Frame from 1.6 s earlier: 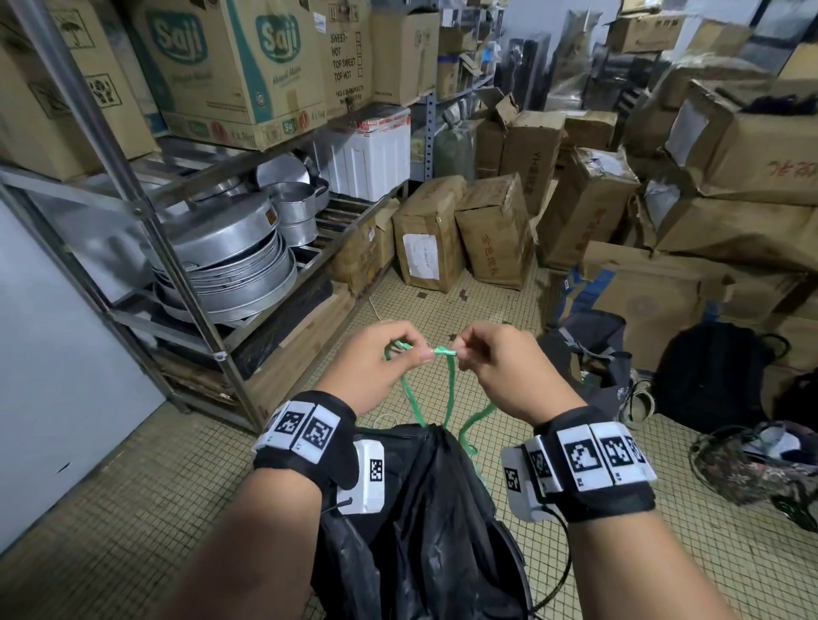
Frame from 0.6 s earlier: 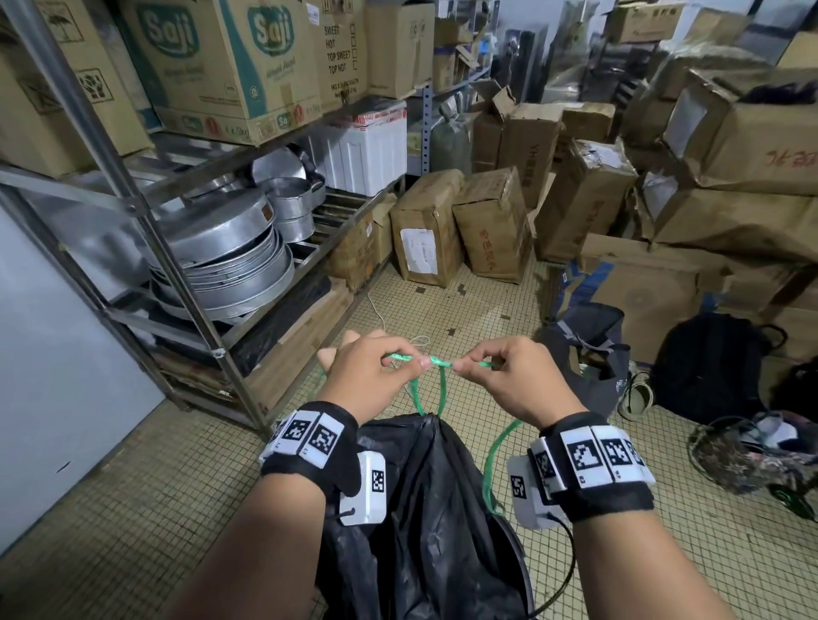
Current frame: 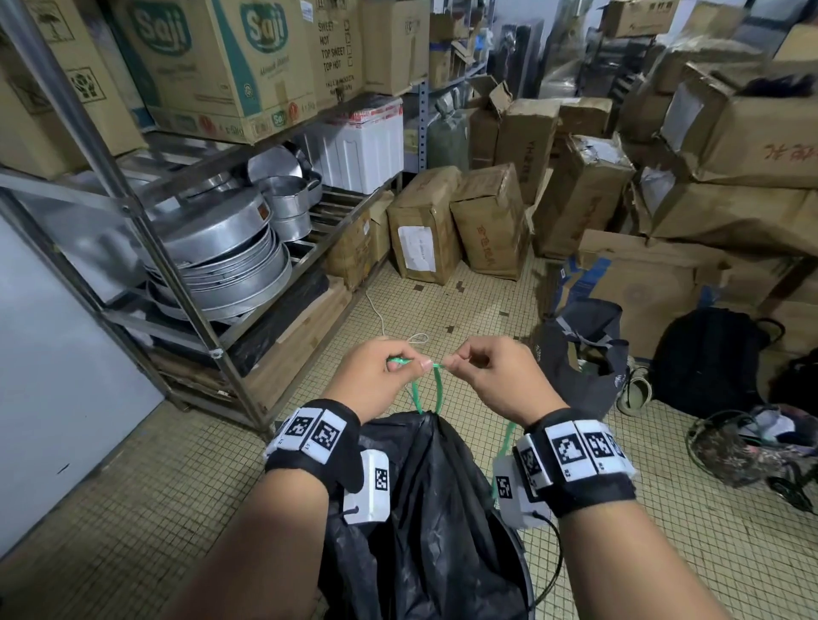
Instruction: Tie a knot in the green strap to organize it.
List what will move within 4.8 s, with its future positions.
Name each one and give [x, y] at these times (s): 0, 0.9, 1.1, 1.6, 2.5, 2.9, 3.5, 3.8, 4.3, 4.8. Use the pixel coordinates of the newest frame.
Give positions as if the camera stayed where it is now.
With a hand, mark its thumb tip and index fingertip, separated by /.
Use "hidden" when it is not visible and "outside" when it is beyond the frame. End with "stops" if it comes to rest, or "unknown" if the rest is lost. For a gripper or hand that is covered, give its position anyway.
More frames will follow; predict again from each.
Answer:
green plastic strap: [432, 371] [428, 380] [430, 382] [432, 398] [430, 403] [436, 362] [454, 342] [452, 348] [448, 353] [448, 337]
left hand: [430, 361]/[426, 368] [397, 372]/[409, 379] [420, 377]/[421, 386] [424, 389]/[394, 400] [374, 336]/[347, 371] [397, 258]/[396, 295] [439, 290]/[452, 265] [438, 270]/[441, 275] [426, 292]/[420, 271] [446, 303]/[435, 280]
right hand: [444, 356]/[457, 375] [470, 380]/[457, 382] [444, 380]/[452, 391] [477, 395]/[473, 401] [475, 362]/[511, 376] [461, 277]/[472, 311] [474, 289]/[462, 257] [466, 288]/[465, 264] [481, 294]/[478, 272] [462, 307]/[457, 306]

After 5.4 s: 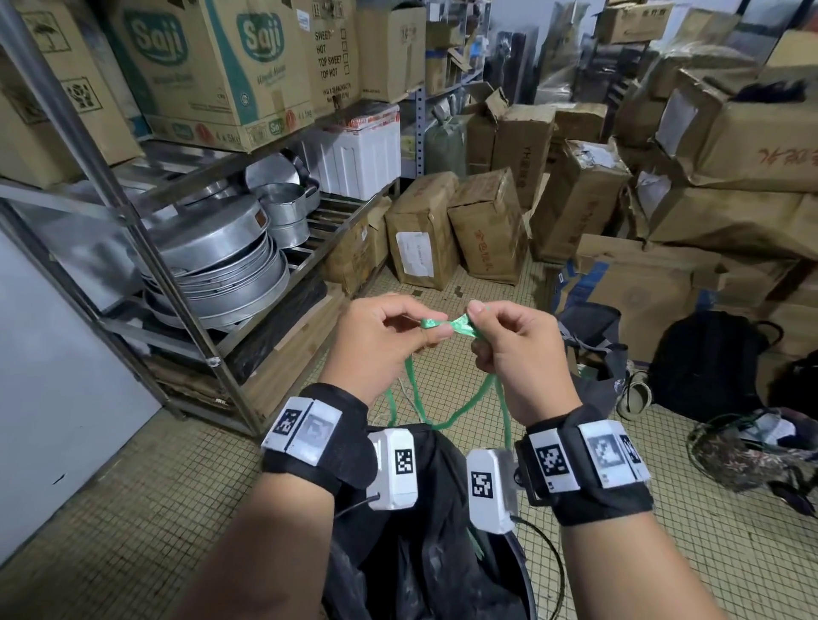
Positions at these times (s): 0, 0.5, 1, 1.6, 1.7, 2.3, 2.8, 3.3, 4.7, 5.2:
green plastic strap: [449, 355] [441, 356] [441, 355] [446, 338] [446, 343] [443, 357] [450, 378] [444, 396] [427, 416] [429, 414]
left hand: [449, 331]/[444, 317] [433, 325]/[426, 328] [436, 314]/[426, 322] [421, 310]/[409, 329] [400, 318]/[389, 336] [365, 336]/[364, 342] [400, 333]/[399, 340] [408, 373]/[415, 360] [360, 394]/[354, 409] [354, 397]/[351, 400]
right hand: [474, 306]/[464, 326] [453, 342]/[447, 354] [463, 303]/[466, 337] [488, 298]/[479, 332] [500, 307]/[495, 343] [519, 330]/[499, 340] [511, 321]/[491, 323] [488, 338]/[479, 358] [475, 430]/[492, 430] [483, 427]/[503, 429]

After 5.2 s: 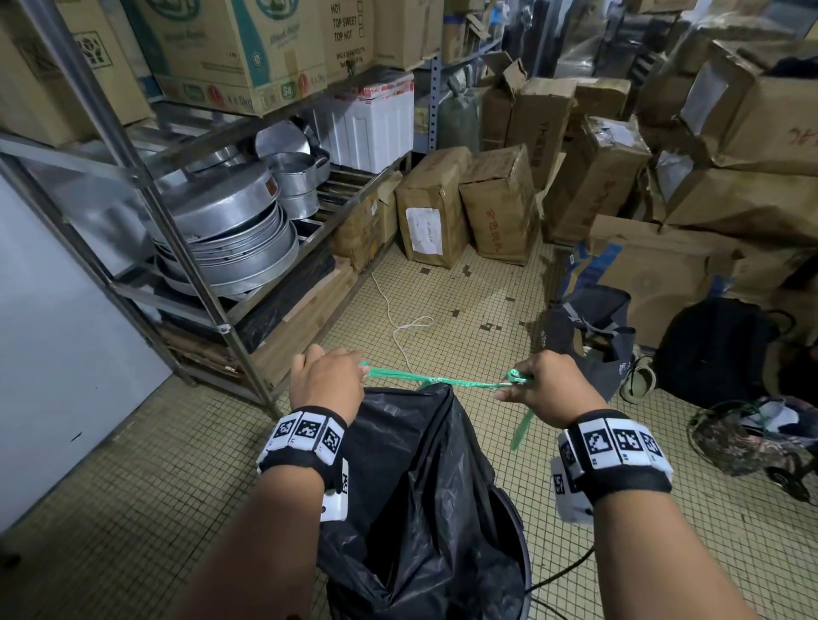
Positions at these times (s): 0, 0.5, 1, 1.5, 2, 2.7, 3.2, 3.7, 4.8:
green plastic strap: [438, 381] [440, 383] [457, 356] [468, 317] [471, 308] [453, 307] [450, 318] [448, 310] [460, 314]
black garbage bag: [417, 501] [413, 496] [422, 485] [430, 485] [434, 482] [425, 486] [431, 492] stops
left hand: [365, 362]/[361, 365] [364, 340]/[367, 353] [394, 230]/[406, 262] [481, 272]/[485, 274] [489, 260]/[489, 251] [454, 222]/[449, 228] [436, 217]/[430, 227] [436, 217]/[428, 227] [473, 227]/[471, 232]
right hand: [492, 395]/[511, 397] [488, 378]/[497, 350] [535, 243]/[516, 270] [494, 229]/[493, 266] [509, 202]/[506, 226] [455, 372]/[469, 357] [529, 325]/[536, 333] [441, 373]/[460, 381] [458, 284]/[469, 251]

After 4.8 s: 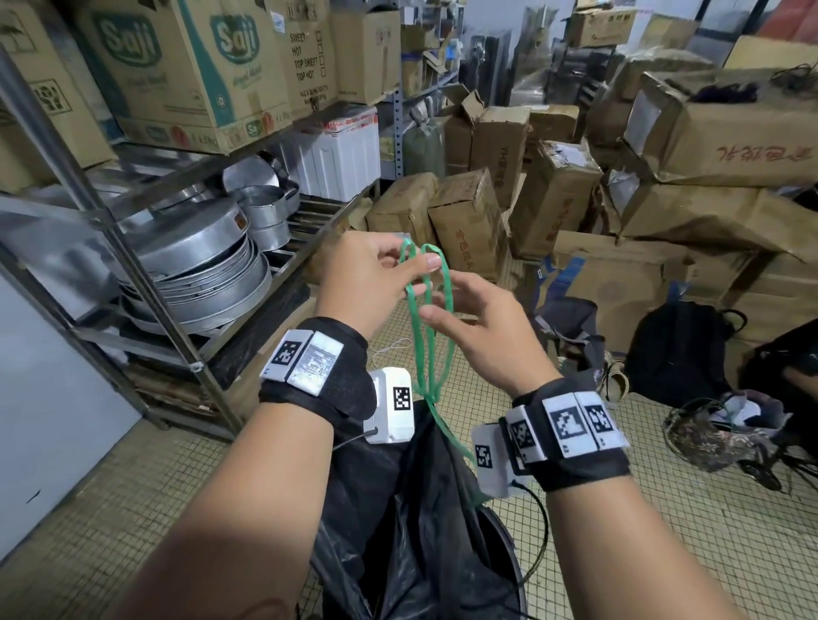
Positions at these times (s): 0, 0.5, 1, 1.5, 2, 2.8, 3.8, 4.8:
green plastic strap: [428, 339] [433, 360] [443, 350] [443, 355] [441, 346] [444, 354] [439, 359] [439, 376]
left hand: [434, 256]/[432, 261] [412, 234]/[420, 275] [424, 271]/[421, 262] [417, 274]/[432, 255] [446, 293]/[439, 278] [447, 311]/[426, 306] [430, 302]/[410, 299] [415, 347]/[426, 346]
right hand: [424, 310]/[433, 278] [470, 281]/[439, 284] [462, 295]/[468, 278] [475, 293]/[471, 295] [461, 297]/[454, 289] [473, 297]/[483, 296] [462, 304]/[451, 305] [514, 320]/[499, 333]

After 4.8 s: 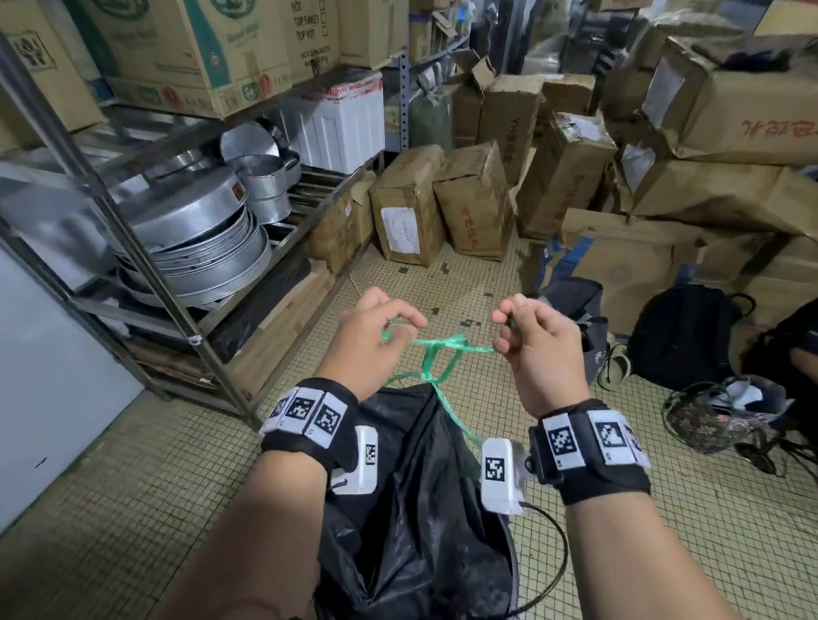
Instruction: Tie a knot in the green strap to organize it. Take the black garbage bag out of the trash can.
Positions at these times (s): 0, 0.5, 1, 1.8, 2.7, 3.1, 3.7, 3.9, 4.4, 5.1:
green plastic strap: [438, 355] [436, 363] [431, 380] [403, 379] [386, 398] [372, 387] [384, 444] [384, 443] [373, 484] [349, 499]
black garbage bag: [415, 509] [410, 502] [406, 506] [412, 505] [391, 537] [369, 556] outside [315, 616] outside outside
left hand: [415, 325]/[426, 324] [403, 345]/[395, 347] [368, 362]/[363, 369] [364, 365]/[368, 364] [194, 599]/[198, 550] [233, 608]/[194, 586] outside outside outside outside
right hand: [520, 299]/[502, 313] [453, 365]/[460, 358] [483, 386]/[485, 390] [446, 412]/[414, 375] [417, 384]/[414, 386] [395, 443]/[364, 407] [323, 494]/[296, 486] [319, 482]/[295, 484] outside [214, 584]/[182, 564]

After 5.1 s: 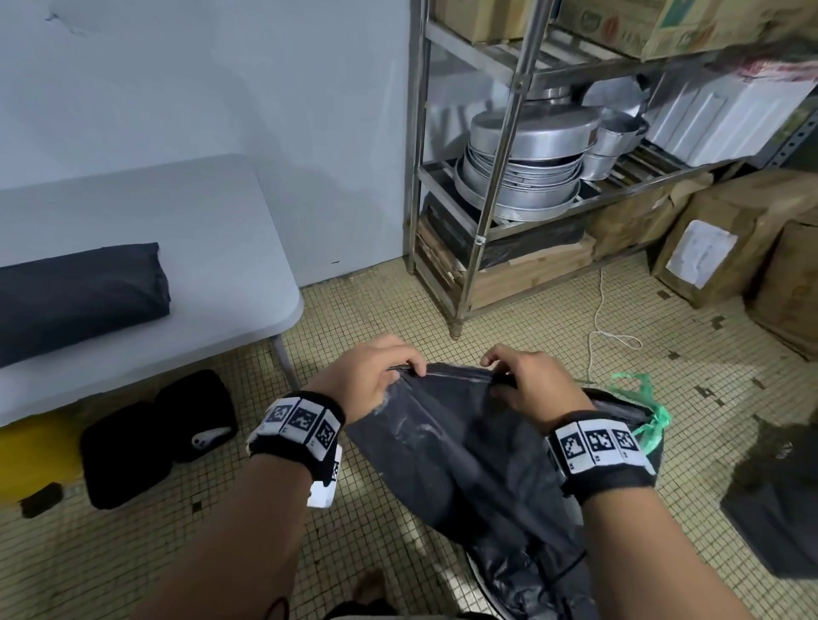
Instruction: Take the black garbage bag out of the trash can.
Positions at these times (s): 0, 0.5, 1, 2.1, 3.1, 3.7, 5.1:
green plastic strap: [649, 418] [652, 403] [651, 519] [636, 489] [618, 467] [614, 471] [546, 432]
black garbage bag: [496, 470] [533, 478] [585, 514] [615, 533] [614, 536] [611, 533] [606, 505]
left hand: [395, 373]/[420, 380] [463, 384]/[447, 343] [563, 367]/[500, 334] [634, 411]/[629, 402] [613, 413]/[613, 402] [611, 426]/[614, 412] [517, 376]/[511, 385]
right hand: [493, 394]/[484, 366] [569, 400]/[561, 388] [579, 437]/[574, 430] [642, 433]/[666, 423] [622, 419]/[632, 421] [631, 442]/[628, 411] [704, 472]/[709, 473]

